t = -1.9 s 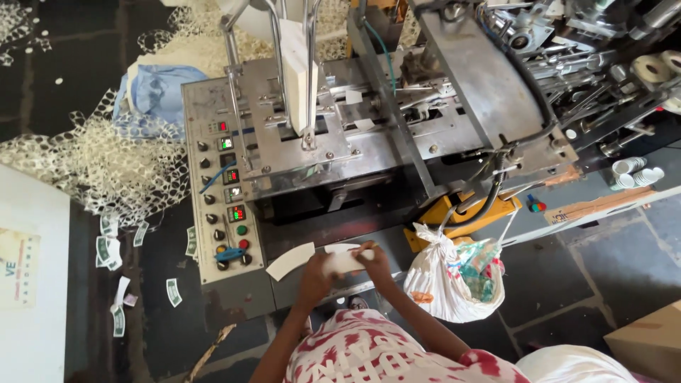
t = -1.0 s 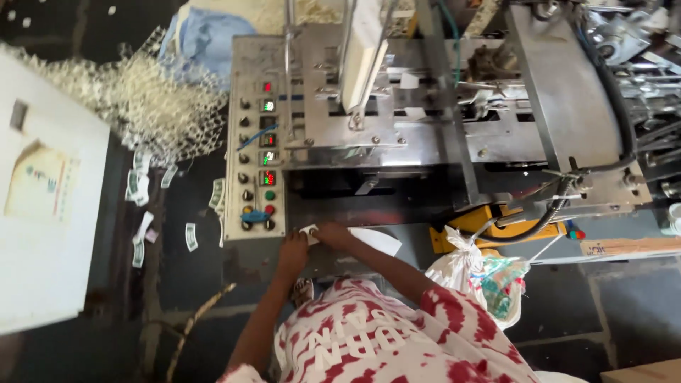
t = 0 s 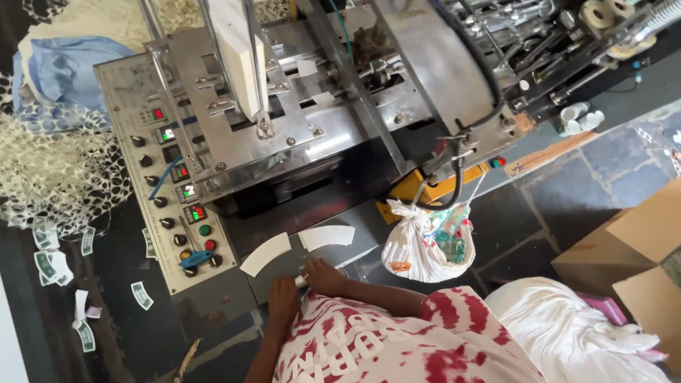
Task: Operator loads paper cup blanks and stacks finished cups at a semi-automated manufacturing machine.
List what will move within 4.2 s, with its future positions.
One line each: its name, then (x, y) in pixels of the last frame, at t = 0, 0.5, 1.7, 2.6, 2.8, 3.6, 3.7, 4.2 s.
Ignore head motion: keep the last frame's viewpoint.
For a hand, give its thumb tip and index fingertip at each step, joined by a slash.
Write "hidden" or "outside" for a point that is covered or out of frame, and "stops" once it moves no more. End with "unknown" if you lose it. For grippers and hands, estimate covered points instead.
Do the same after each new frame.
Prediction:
stack of white paper cup blanks: (327, 236) (331, 231) (330, 231) (330, 231) (330, 231) (329, 234) (330, 239) (346, 259)
thin stack of curved paper blanks: (265, 253) (265, 253) (299, 274) (300, 276) (301, 278) (329, 235) hidden hidden
small bunch of curved paper blanks: (301, 281) (324, 235) hidden hidden hidden hidden hidden hidden
left hand: (293, 295)/(292, 277) (316, 236)/(313, 228) (291, 293)/(286, 275) (294, 288)/(290, 271) (292, 288)/(293, 273) (327, 247)/(315, 216) (323, 251)/(322, 224) (327, 258)/(333, 241)
right hand: (311, 283)/(305, 268) (333, 227)/(341, 220) (311, 283)/(305, 266) (312, 282)/(309, 266) (314, 281)/(309, 270) (336, 242)/(341, 211) (341, 252)/(335, 222) (352, 270)/(352, 257)

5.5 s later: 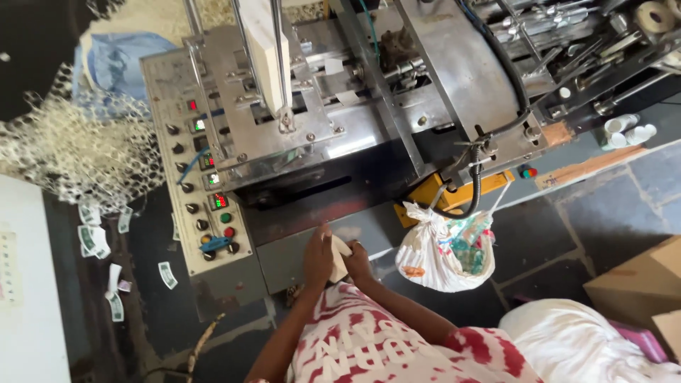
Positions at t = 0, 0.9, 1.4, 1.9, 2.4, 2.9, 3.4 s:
stack of white paper cup blanks: (338, 259) (340, 249) (336, 250) (335, 226) (293, 6) outside outside
left hand: (328, 234)/(325, 224) (332, 260)/(325, 240) (327, 262)/(321, 244) (330, 242)/(327, 235) outside/(283, 2) outside/(286, 46) (256, 71)/(258, 106)
right hand: (338, 250)/(342, 246) (346, 255)/(347, 235) (345, 256)/(341, 235) (362, 233)/(368, 218) (370, 237)/(373, 230) (363, 243)/(365, 231) (362, 245)/(362, 234)

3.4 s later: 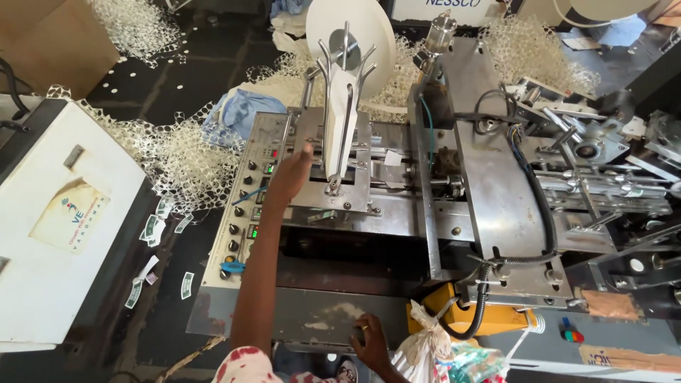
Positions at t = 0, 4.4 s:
left hand: (307, 146)/(302, 172) outside
right hand: (352, 337)/(356, 325) outside

